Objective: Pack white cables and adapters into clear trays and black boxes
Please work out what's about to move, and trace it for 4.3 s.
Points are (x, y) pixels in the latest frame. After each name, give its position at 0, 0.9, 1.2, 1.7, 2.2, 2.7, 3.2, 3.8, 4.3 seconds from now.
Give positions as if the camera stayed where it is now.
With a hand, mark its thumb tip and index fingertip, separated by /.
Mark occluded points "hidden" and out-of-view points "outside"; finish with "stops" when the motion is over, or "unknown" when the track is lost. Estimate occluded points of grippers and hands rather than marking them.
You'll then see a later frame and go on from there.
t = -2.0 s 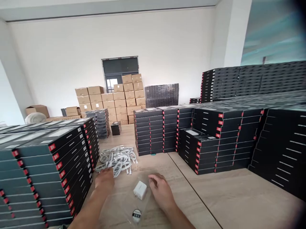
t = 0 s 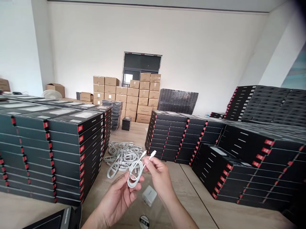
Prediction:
clear tray with white adapter: (147, 206) (147, 206) (147, 206) (147, 206) (147, 206) (147, 206) (149, 204) (146, 180) (143, 177)
coiled white cable: (136, 173) (136, 177) (135, 178) (133, 174) (133, 181) (142, 175) (172, 199) (156, 191) (151, 190)
left hand: (131, 172)/(137, 171) (135, 177)/(134, 178) (135, 177)/(138, 177) (130, 172)/(135, 173) (134, 175)/(136, 182) (137, 178)/(137, 184) (140, 200)/(137, 198) (150, 195)/(146, 187) (145, 187)/(144, 183)
right hand: (145, 158)/(142, 160) (144, 166)/(142, 172) (138, 167)/(139, 173) (141, 164)/(140, 162) (134, 166)/(131, 163) (142, 161)/(140, 162) (173, 174)/(172, 187) (163, 177)/(155, 170) (162, 178)/(152, 173)

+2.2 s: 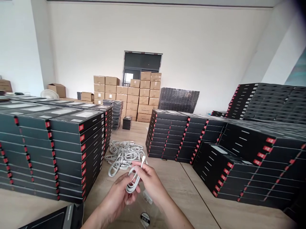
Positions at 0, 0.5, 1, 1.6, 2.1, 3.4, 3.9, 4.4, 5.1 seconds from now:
clear tray with white adapter: (146, 207) (146, 207) (150, 202) (146, 178) (143, 175) (140, 178) (142, 178) (137, 191) (136, 188)
coiled white cable: (134, 179) (143, 174) (173, 197) (156, 189) (151, 188) (145, 192) (147, 191) (140, 202) (140, 197)
left hand: (135, 173)/(137, 180) (137, 176)/(138, 182) (140, 198)/(138, 196) (151, 192)/(146, 185) (146, 185)/(144, 181) (143, 184)/(139, 185) (147, 196)/(142, 185) (139, 185)/(138, 169) (135, 180)/(132, 165)
right hand: (135, 165)/(131, 161) (143, 159)/(140, 161) (173, 172)/(172, 185) (163, 175)/(156, 168) (162, 176)/(152, 171) (146, 186)/(144, 179) (150, 193)/(147, 181) (145, 196)/(141, 182) (152, 182)/(150, 177)

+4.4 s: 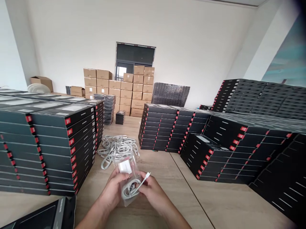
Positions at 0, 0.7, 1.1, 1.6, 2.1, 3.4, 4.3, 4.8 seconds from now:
clear tray with white adapter: (128, 179) (127, 176) (130, 176) (131, 177) (130, 182) (125, 183) (128, 184) (141, 204)
coiled white cable: (131, 188) (131, 184) (135, 187) (135, 188) (132, 194) (128, 195) (129, 195) (137, 219)
left hand: (130, 173)/(130, 159) (126, 170)/(124, 156) (134, 172)/(131, 159) (135, 174)/(132, 159) (133, 180)/(132, 165) (127, 176)/(127, 164) (126, 178)/(130, 162) (135, 180)/(135, 173)
right hand: (136, 183)/(133, 171) (143, 170)/(141, 166) (140, 170)/(145, 171) (139, 169)/(136, 164) (139, 174)/(134, 165) (137, 178)/(130, 166) (147, 169)/(143, 160) (147, 173)/(142, 170)

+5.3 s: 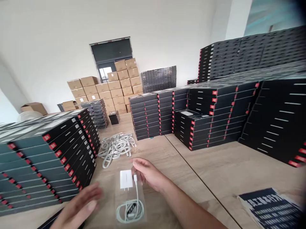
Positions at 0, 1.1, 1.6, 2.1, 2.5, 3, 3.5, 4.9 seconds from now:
black retail box with window: (54, 221) (54, 221) (76, 212) (94, 205) (119, 172) (110, 171) (119, 167) (114, 173)
clear tray with white adapter: (129, 193) (129, 182) (136, 179) (136, 169) (140, 145) (130, 157) (141, 155) (124, 174)
coiled white cable: (131, 210) (131, 194) (136, 191) (134, 178) (132, 151) (122, 167) (134, 164) (129, 174)
right hand: (134, 161)/(129, 163) (133, 164)/(131, 153) (140, 157)/(141, 157) (146, 153)/(145, 151) (152, 145)/(155, 137) (146, 147)/(142, 142) (140, 155)/(139, 150) (134, 158)/(131, 159)

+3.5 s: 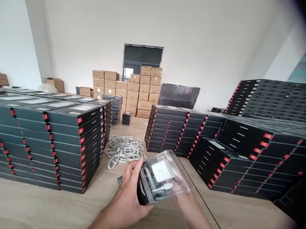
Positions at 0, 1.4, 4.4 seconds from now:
black retail box with window: (142, 184) (137, 198) outside
clear tray with white adapter: (163, 176) (145, 195) hidden
coiled white cable: (152, 183) (152, 199) hidden
left hand: (147, 204)/(141, 159) (136, 176)/(143, 175) outside
right hand: (164, 177)/(160, 168) (160, 180)/(155, 179) unknown

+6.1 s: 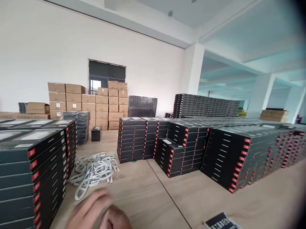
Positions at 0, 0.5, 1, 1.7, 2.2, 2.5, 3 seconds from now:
black retail box with window: (167, 144) (167, 145) (94, 193) (101, 189) (109, 204) (101, 206) (85, 228)
clear tray with white adapter: hidden hidden (96, 190) hidden hidden hidden (114, 200)
left hand: (112, 197)/(114, 189) (116, 195)/(115, 197) (90, 179)/(98, 178) (107, 198)/(103, 173) (109, 217)/(120, 186) (105, 211)/(112, 179) outside/(90, 202)
right hand: (105, 218)/(101, 220) (170, 150)/(168, 145) (102, 215)/(98, 195) (116, 199)/(113, 183) (125, 202)/(118, 193) (123, 193)/(114, 194) (125, 185)/(125, 189)

